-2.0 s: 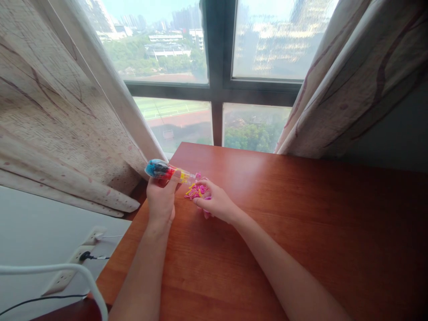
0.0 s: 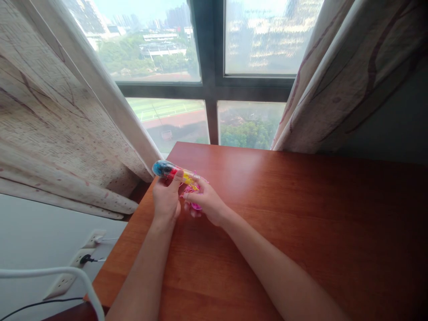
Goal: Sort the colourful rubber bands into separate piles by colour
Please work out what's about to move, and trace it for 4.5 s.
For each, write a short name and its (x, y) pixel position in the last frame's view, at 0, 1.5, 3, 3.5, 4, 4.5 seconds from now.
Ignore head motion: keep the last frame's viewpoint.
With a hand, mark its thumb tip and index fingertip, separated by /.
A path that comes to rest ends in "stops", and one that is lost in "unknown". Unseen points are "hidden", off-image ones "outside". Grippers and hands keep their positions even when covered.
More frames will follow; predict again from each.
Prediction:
clear plastic bottle: (174, 173) (164, 171) (177, 170) (176, 169) (174, 168) (168, 169)
purple bottle cap: (196, 207) (203, 200) (208, 193) (220, 184) (229, 179) (213, 187)
left hand: (183, 170)/(177, 172) (178, 170)/(165, 167) (186, 168)/(181, 169) (193, 172)/(182, 167) (191, 173)/(178, 166) (186, 172)/(174, 167)
right hand: (182, 195)/(183, 179) (192, 189)/(194, 176) (194, 193)/(195, 175) (210, 181)/(208, 178) (223, 178)/(219, 179) (204, 183)/(199, 183)

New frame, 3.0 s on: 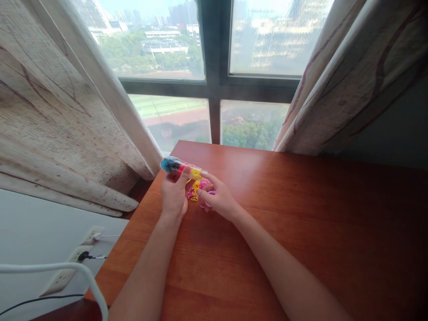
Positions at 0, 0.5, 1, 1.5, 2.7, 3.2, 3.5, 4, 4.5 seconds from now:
clear plastic bottle: (181, 169) (179, 168) (178, 167) (172, 167) (177, 168) (166, 167) (167, 167) (183, 170) (177, 170)
purple bottle cap: (211, 193) (223, 184) (231, 179) (216, 187) (207, 195) (209, 194) (209, 195) (206, 204) (204, 197)
left hand: (190, 167)/(184, 168) (197, 171)/(185, 166) (194, 172)/(182, 165) (189, 171)/(178, 166) (191, 169)/(182, 166) (181, 168)/(171, 165) (183, 170)/(170, 166) (194, 171)/(191, 170) (186, 168)/(181, 168)
right hand: (197, 192)/(198, 174) (213, 181)/(211, 177) (225, 178)/(222, 179) (207, 182)/(202, 182) (192, 195)/(189, 178) (194, 189)/(197, 179) (195, 190)/(195, 176) (191, 200)/(187, 171) (193, 200)/(188, 177)

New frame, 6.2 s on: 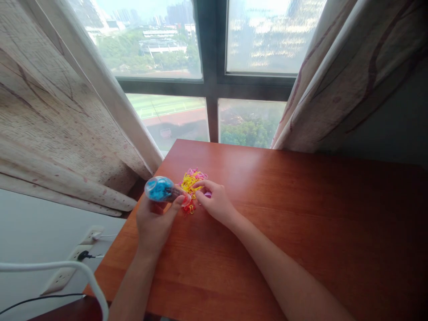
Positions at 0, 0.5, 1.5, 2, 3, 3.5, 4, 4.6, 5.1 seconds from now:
clear plastic bottle: (166, 191) (152, 204) (187, 212) (164, 188) (166, 185) (158, 184) (158, 186) (168, 187) (161, 182)
purple bottle cap: (208, 194) (214, 197) (217, 194) (214, 197) (210, 199) (208, 197) (198, 211) (192, 215) (195, 215)
left hand: (187, 196)/(176, 188) (171, 209)/(163, 200) (197, 217)/(188, 204) (180, 191)/(169, 186) (174, 184)/(171, 184) (170, 184)/(165, 183) (160, 182)/(162, 183) (177, 187)/(173, 186) (174, 180)/(166, 180)
right hand: (197, 193)/(192, 190) (202, 196)/(198, 195) (206, 192)/(201, 192) (204, 195)/(197, 196) (195, 195)/(193, 194) (198, 193)/(195, 196) (182, 216)/(177, 186) (182, 222)/(172, 191) (180, 216)/(177, 190)

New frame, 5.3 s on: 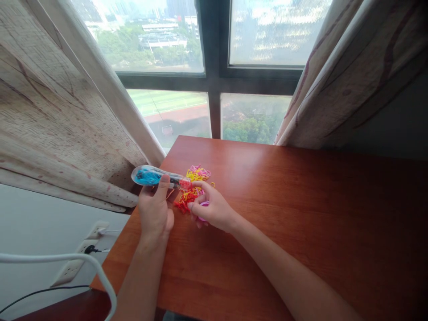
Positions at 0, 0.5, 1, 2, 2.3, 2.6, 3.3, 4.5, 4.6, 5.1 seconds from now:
clear plastic bottle: (159, 179) (164, 178) (177, 175) (178, 161) (178, 158) (173, 157) (165, 164) (168, 176) (156, 177) (173, 177)
purple bottle cap: (204, 210) (207, 209) (203, 207) (219, 190) (219, 190) (219, 189) (218, 190) (217, 190) (217, 191) (199, 209)
left hand: (172, 175)/(164, 176) (171, 174)/(168, 176) (188, 176)/(182, 177) (196, 167)/(184, 159) (195, 163)/(184, 156) (190, 159)/(179, 155) (184, 169)/(172, 160) (183, 182)/(167, 174) (179, 179)/(164, 175) (180, 172)/(178, 176)
right hand: (187, 207)/(186, 189) (190, 206)/(188, 181) (187, 211)/(184, 179) (209, 186)/(207, 175) (209, 186)/(206, 176) (209, 187)/(206, 178) (208, 188)/(204, 180) (206, 189)/(203, 182) (206, 189)/(202, 184) (189, 213)/(182, 181)

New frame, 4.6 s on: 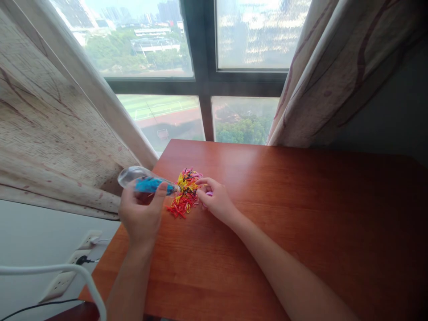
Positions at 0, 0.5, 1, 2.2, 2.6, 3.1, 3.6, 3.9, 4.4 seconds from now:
clear plastic bottle: (146, 183) (163, 182) (165, 178) (156, 172) (164, 171) (188, 166) (204, 174) (201, 174) (166, 155)
purple bottle cap: (209, 193) (191, 212) (194, 215) (208, 194) (211, 193) (224, 181) (223, 182) stops
left hand: (169, 184)/(154, 180) (169, 176)/(168, 181) (177, 176)/(172, 178) (173, 174)/(162, 171) (181, 176)/(168, 165) (203, 175)/(194, 163) (206, 182)/(203, 169) (206, 182)/(201, 169) (181, 157)/(171, 153)
right hand: (198, 192)/(194, 188) (180, 217)/(173, 185) (177, 213)/(175, 185) (198, 192)/(195, 190) (201, 189)/(198, 188) (217, 177)/(213, 176) (216, 178)/(211, 178) (216, 178)/(211, 178) (213, 179)/(209, 180)

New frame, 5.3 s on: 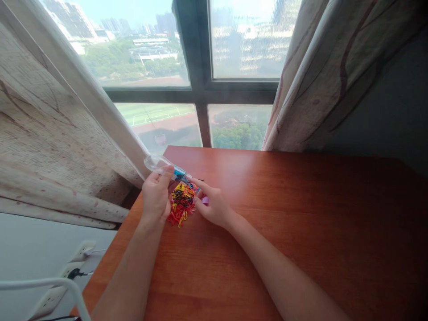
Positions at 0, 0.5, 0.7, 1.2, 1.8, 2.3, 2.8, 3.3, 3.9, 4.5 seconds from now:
clear plastic bottle: (167, 169) (169, 172) (161, 173) (146, 190) (158, 177) (163, 170) (171, 174) (164, 171) (161, 171) (159, 171)
left hand: (175, 165)/(172, 170) (182, 173)/(178, 173) (172, 174)/(167, 173) (166, 193)/(152, 183) (180, 185)/(167, 171) (181, 178)/(171, 168) (185, 182)/(175, 172) (185, 176)/(173, 167) (176, 172)/(169, 170) (174, 173)/(165, 172)
right hand: (197, 201)/(189, 180) (188, 210)/(184, 182) (185, 209)/(181, 186) (194, 200)/(188, 195) (199, 197)/(193, 196) (200, 196)/(193, 196) (199, 196)/(193, 192) (196, 199)/(198, 172) (196, 197)/(192, 185) (190, 204)/(186, 185)

